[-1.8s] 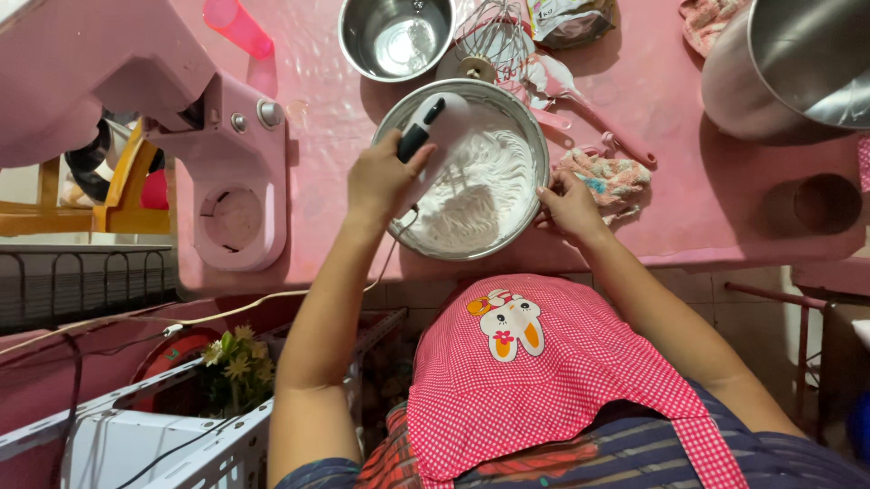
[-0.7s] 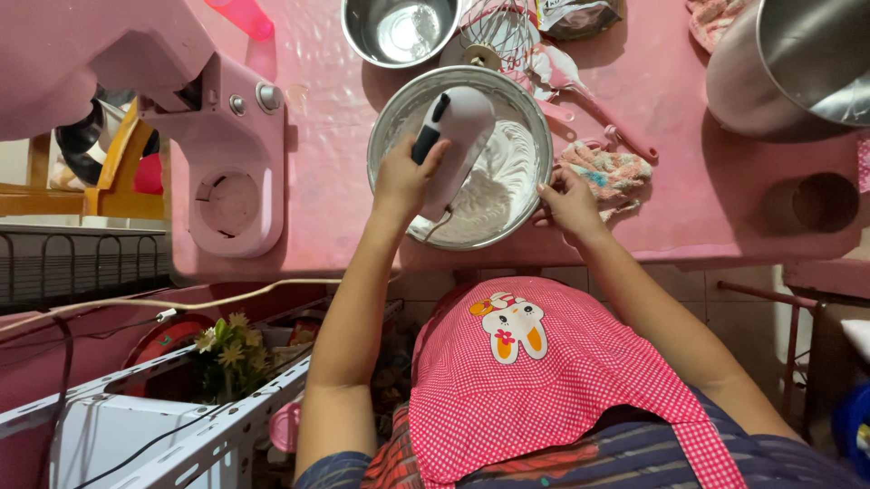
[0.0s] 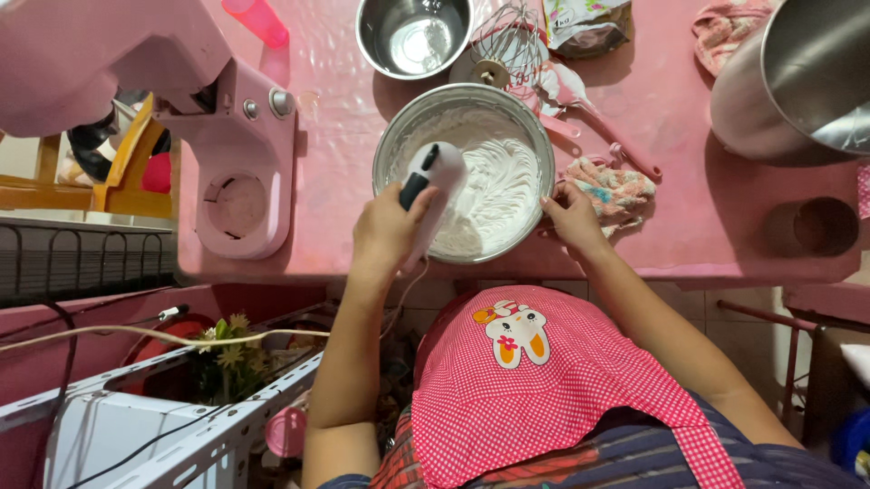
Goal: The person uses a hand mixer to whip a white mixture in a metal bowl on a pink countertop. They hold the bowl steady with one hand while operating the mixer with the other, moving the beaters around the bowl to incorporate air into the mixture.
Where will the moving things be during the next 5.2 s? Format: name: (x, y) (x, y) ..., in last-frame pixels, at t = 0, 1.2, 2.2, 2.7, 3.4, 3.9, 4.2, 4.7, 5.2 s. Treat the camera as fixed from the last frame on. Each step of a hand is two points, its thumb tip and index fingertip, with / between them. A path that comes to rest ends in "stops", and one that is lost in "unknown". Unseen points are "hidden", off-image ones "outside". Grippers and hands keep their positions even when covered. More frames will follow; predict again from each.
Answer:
pale pink hand mixer with dark handle: (428, 197) (466, 145) (421, 198) (459, 168) (432, 153) (387, 200) (423, 220) (491, 148) (432, 122)
left hand: (436, 188)/(410, 209) (463, 127)/(440, 148) (416, 184)/(399, 198) (460, 161)/(435, 177) (442, 150)/(407, 154) (380, 191)/(366, 201) (412, 217)/(404, 223) (493, 137)/(471, 146) (442, 117)/(410, 118)

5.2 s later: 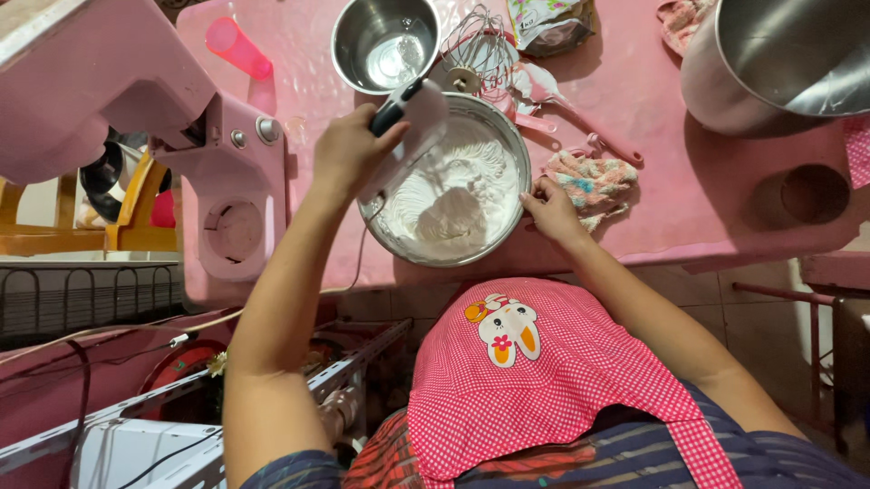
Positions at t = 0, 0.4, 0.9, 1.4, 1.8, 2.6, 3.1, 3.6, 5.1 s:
pale pink hand mixer with dark handle: (405, 132) (347, 185) (385, 240) (451, 192) (435, 166) (440, 193) (445, 160) (440, 183) (460, 181)
multicolored knitted cloth: (594, 183) (594, 183) (594, 183) (594, 183) (594, 183) (594, 183) (594, 183) (569, 196) (592, 182)
left hand: (413, 126)/(384, 130) (341, 176)/(323, 183) (365, 238)/(363, 253) (447, 192)/(426, 201) (442, 165)/(420, 183) (429, 183)/(423, 205) (435, 145)/(427, 172) (433, 175)/(420, 199) (450, 181)/(441, 199)
right hand: (517, 198)/(526, 199) (518, 199)/(526, 199) (519, 197)/(527, 198) (516, 199)/(524, 200) (515, 200)/(522, 202) (522, 196)/(527, 188) (522, 204)/(529, 193) (576, 184)/(584, 183) (536, 166)/(537, 160)

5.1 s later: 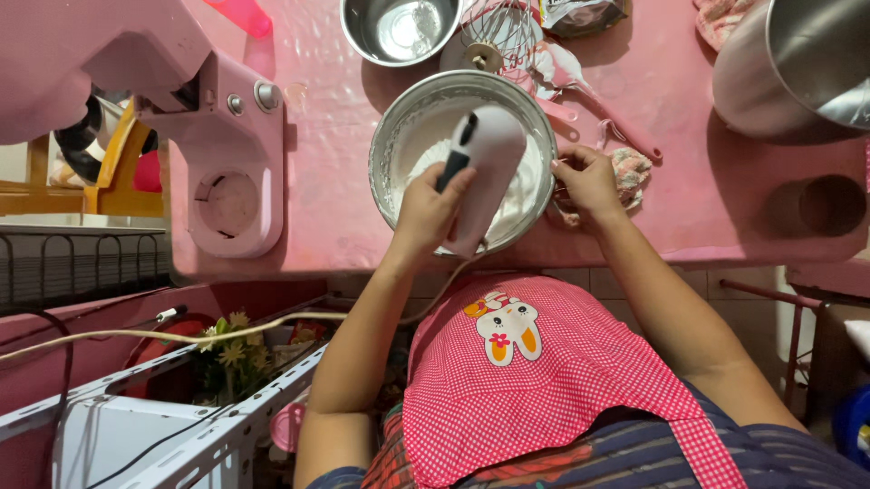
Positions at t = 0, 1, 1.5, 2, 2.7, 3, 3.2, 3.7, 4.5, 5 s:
pale pink hand mixer with dark handle: (480, 171) (423, 168) (435, 175) (422, 195) (449, 138) (403, 162) (390, 201) (471, 175) (379, 177) (423, 214)
left hand: (470, 170)/(458, 188) (433, 170)/(406, 185) (443, 174)/(419, 187) (422, 189)/(403, 208) (456, 147)/(422, 153) (416, 162)/(381, 171) (382, 193)/(365, 207) (474, 175)/(454, 187) (377, 177)/(350, 189) (409, 213)/(401, 222)
right hand: (554, 157)/(555, 151) (553, 162)/(554, 156) (552, 165)/(554, 159) (551, 164)/(553, 157) (546, 170)/(547, 170) stops

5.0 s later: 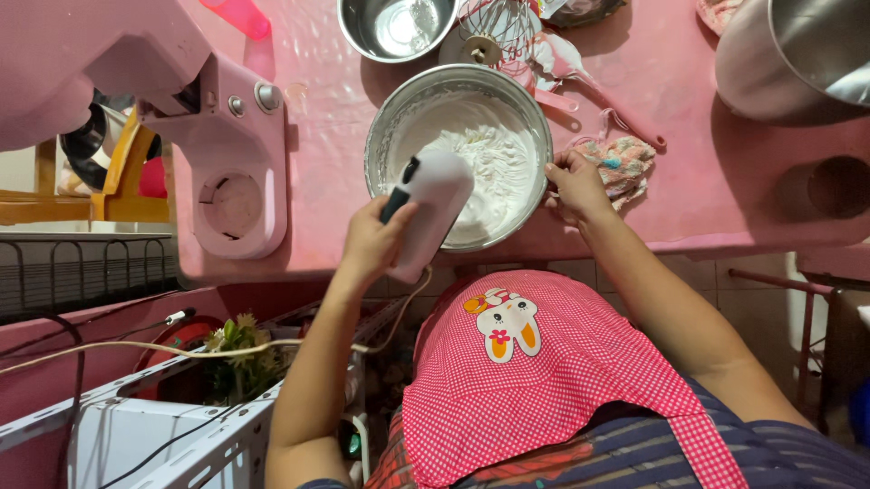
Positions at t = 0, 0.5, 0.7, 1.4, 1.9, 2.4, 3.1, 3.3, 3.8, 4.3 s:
pale pink hand mixer with dark handle: (427, 208) (448, 149) (439, 150) (400, 172) (422, 175) (438, 166) (454, 147) (461, 139) (457, 128) (392, 140)
left hand: (412, 207)/(405, 217) (440, 146)/(428, 167) (434, 141)/(421, 164) (395, 168)/(377, 180) (412, 170)/(400, 184) (429, 161)/(414, 170) (446, 137)/(431, 151) (457, 131)/(438, 145) (463, 127)/(431, 136) (396, 134)/(367, 140)

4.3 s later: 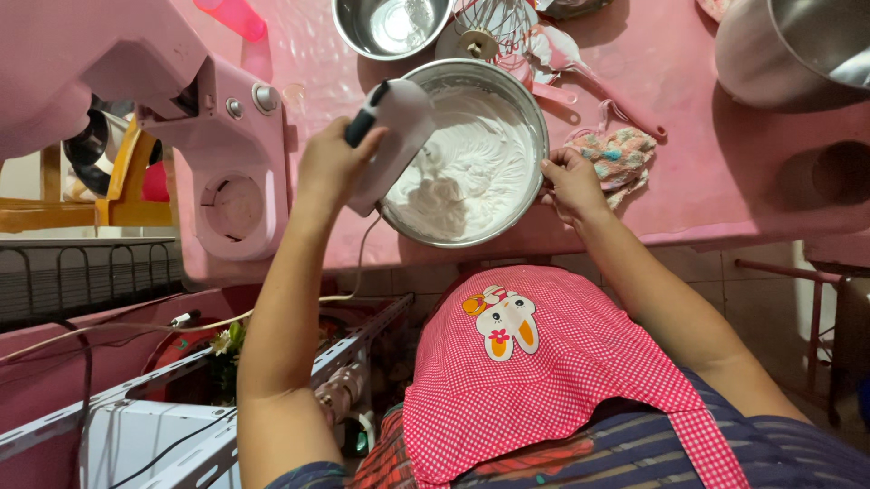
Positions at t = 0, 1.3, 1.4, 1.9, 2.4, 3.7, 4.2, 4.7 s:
pale pink hand mixer with dark handle: (387, 139) (445, 200) (463, 175) (454, 93) (366, 152) (489, 148) (445, 86) (362, 143)
left hand: (390, 133)/(363, 140) (437, 205)/(423, 202) (460, 175)/(439, 186) (454, 81)/(434, 103) (363, 146)/(336, 157) (492, 141)/(470, 154) (443, 70)/(430, 85) (359, 132)/(336, 143)

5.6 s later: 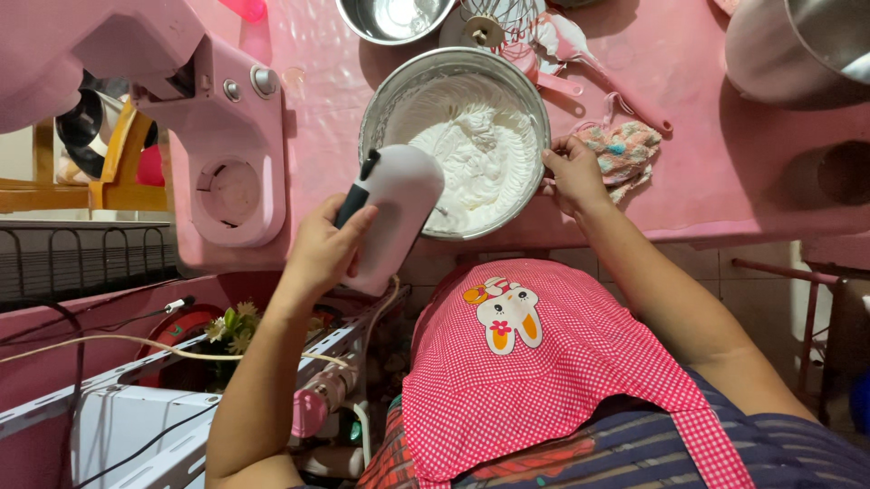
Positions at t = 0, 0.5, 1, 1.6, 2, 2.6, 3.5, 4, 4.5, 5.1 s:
pale pink hand mixer with dark handle: (390, 213) (460, 187) (499, 101) (434, 93) (399, 123) (372, 176) (466, 167) (453, 112) (419, 140) (405, 187)
left hand: (372, 210)/(365, 228) (458, 189)/(435, 197) (505, 99)/(490, 103) (438, 85)/(417, 93) (398, 112)/(374, 118) (366, 174)/(351, 179) (471, 169)/(450, 175) (456, 105)/(433, 114) (422, 135)/(401, 142) (391, 180)/(384, 192)

